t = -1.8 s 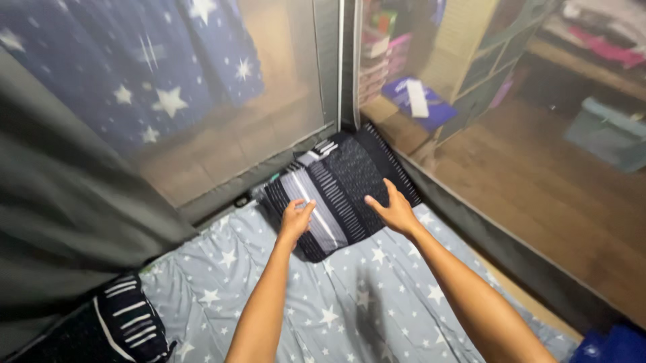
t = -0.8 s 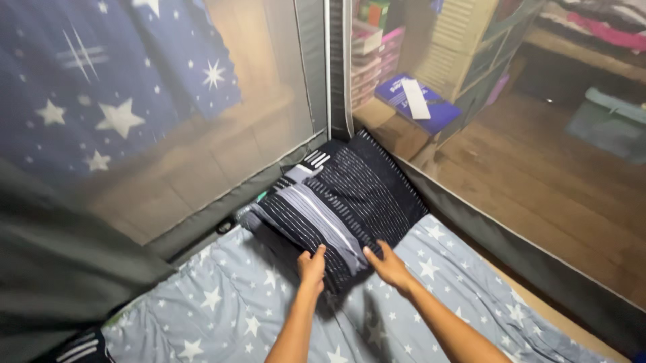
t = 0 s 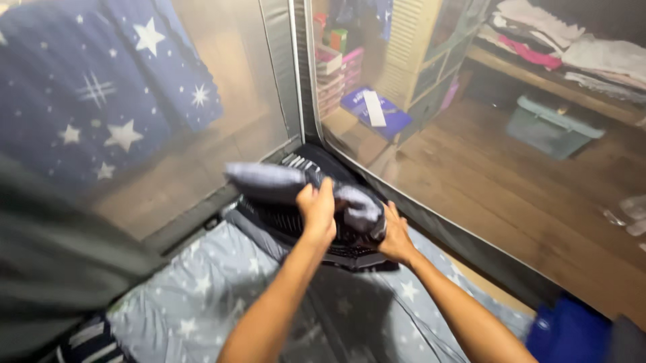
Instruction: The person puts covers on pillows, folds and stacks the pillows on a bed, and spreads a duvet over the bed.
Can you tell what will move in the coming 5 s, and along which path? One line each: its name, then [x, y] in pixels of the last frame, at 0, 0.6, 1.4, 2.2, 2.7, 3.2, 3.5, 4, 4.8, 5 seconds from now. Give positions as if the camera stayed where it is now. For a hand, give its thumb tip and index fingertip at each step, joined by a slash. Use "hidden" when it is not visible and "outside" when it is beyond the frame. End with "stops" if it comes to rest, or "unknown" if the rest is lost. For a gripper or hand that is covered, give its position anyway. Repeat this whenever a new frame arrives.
black and gray striped pillowcase: [323, 217] [506, 343] outside outside outside outside outside outside outside outside
left hand: [330, 180]/[329, 188] [448, 213]/[446, 221] [522, 314]/[523, 318] outside outside outside outside outside outside outside
right hand: [362, 241]/[365, 207] [566, 336]/[551, 305] outside outside outside outside outside outside outside outside

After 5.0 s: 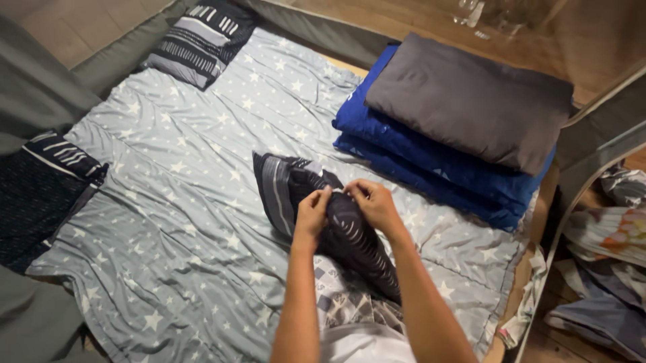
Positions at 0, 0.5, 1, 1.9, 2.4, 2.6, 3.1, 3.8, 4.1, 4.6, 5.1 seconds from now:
black and gray striped pillowcase: [328, 217] [315, 215] [320, 217] [302, 219] [296, 210] [298, 207] [305, 206] [312, 196] stops
left hand: [329, 190]/[335, 198] [333, 194]/[333, 199] [330, 194]/[326, 194] [236, 202]/[241, 204] [225, 205]/[230, 206] [239, 207]/[245, 209] [294, 227]/[292, 214] [341, 180]/[334, 172] [385, 198]/[381, 161] [347, 179]/[353, 154] [334, 178]/[343, 166]
right hand: [350, 188]/[347, 189] [341, 197]/[346, 194] [336, 192]/[343, 193] [371, 236]/[373, 241] [367, 210]/[364, 216] [370, 205]/[369, 209] [324, 217]/[319, 208] [369, 217]/[364, 198] [386, 193]/[376, 179] [384, 215]/[385, 195] [389, 204]/[384, 196]

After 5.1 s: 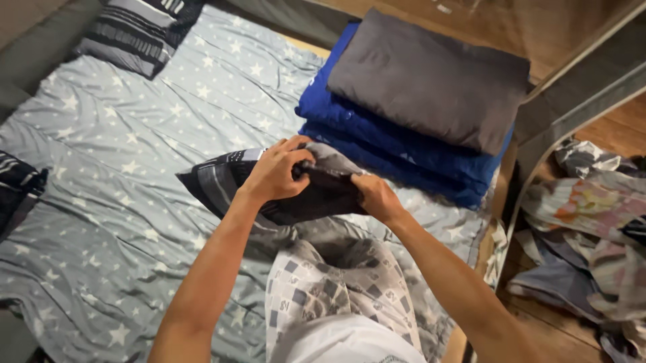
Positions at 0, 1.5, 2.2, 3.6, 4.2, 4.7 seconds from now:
black and gray striped pillowcase: [283, 197] [308, 212] [309, 216] [299, 161] [295, 153] [310, 143]
gray satin pillow: [328, 159] [315, 166] [326, 168] [417, 107] [443, 110] [468, 110]
left hand: [301, 176]/[309, 163] [285, 150]/[279, 146] [304, 161]/[316, 147] [180, 170]/[195, 172] [139, 142]/[155, 149] [145, 117]/[161, 125]
right hand: [360, 196]/[355, 188] [361, 203]/[353, 174] [334, 178]/[323, 140] [434, 101]/[432, 99] [480, 92]/[485, 84] [523, 92]/[528, 99]

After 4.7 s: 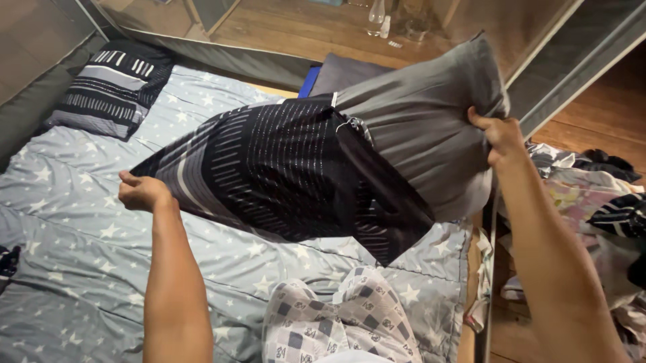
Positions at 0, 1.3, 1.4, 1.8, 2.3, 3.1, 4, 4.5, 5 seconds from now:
black and gray striped pillowcase: [288, 176] [230, 234] [230, 234] [230, 234] [230, 234] [262, 226] [483, 174] [645, 198] [640, 208]
gray satin pillow: [424, 131] [461, 87] [451, 88] [429, 83] [385, 99] [380, 93] stops
left hand: [120, 173]/[136, 178] [299, 144]/[284, 145] [316, 137]/[300, 134] [332, 102]/[336, 91] [314, 90]/[301, 94] [315, 223]/[302, 214] [438, 177]/[440, 164] [464, 188]/[466, 176] [410, 167]/[410, 155]
right hand: [469, 109]/[476, 114] [548, 24]/[552, 15] [550, 14]/[543, 13] [521, 20]/[515, 32] [450, 101]/[470, 94] [405, 147]/[428, 125] [534, 165]/[550, 159] outside [524, 157]/[541, 147]

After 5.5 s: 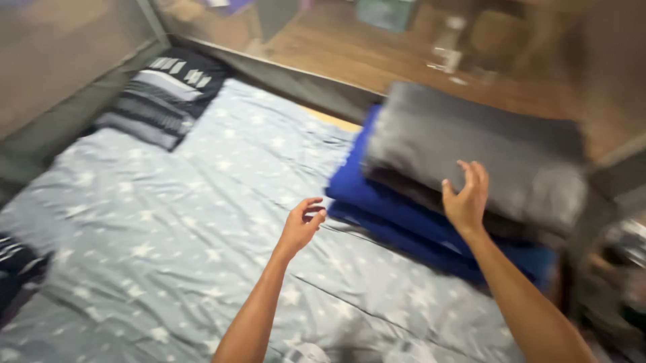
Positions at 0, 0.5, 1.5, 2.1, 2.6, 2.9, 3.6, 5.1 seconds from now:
black and gray striped pillow: [164, 98] [164, 98] [164, 98] [164, 98] [168, 80] [165, 79] [177, 101] [270, 165]
left hand: [325, 212]/[323, 199] [230, 219]/[223, 213] [212, 197]/[162, 201] [209, 194]/[161, 198] [208, 193]/[158, 197] [206, 191]/[156, 196] [199, 203]/[159, 200] [231, 160]/[218, 145]
right hand: [446, 181]/[460, 162] [269, 188]/[268, 169] [190, 158]/[193, 157] [192, 141]/[192, 144] [188, 135]/[189, 141] [187, 137]/[187, 139] [231, 159]/[231, 164] [361, 220]/[360, 205]

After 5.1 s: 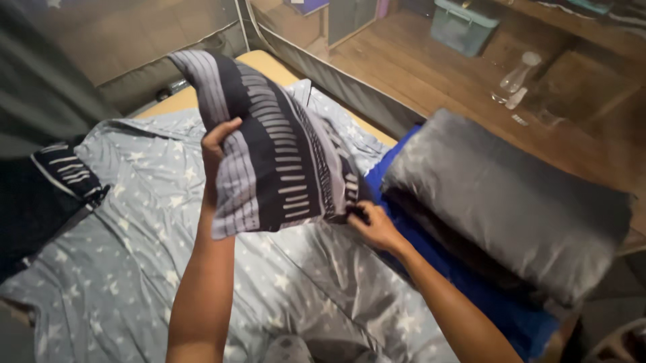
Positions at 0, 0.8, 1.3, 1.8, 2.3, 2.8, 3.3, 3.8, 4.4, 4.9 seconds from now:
black and gray striped pillow: [278, 151] [320, 232] [387, 263] [409, 345] [346, 340] [343, 344] [345, 340] [350, 323] [340, 305] [331, 276]
left hand: [246, 141]/[239, 126] [210, 221]/[230, 219] [296, 246]/[289, 220] [404, 328]/[382, 256] [328, 288]/[321, 285] [342, 310]/[333, 297] [350, 275]/[359, 257] [325, 225]/[330, 222] [287, 227]/[290, 227] [272, 222]/[274, 223]
right hand: [349, 218]/[353, 206] [451, 219]/[429, 211] [437, 233]/[433, 218] [423, 239]/[421, 237] [373, 256]/[374, 254] [372, 256]/[368, 250] [367, 260]/[362, 258] [360, 274]/[359, 272] [365, 287]/[363, 288] [380, 295]/[377, 296]

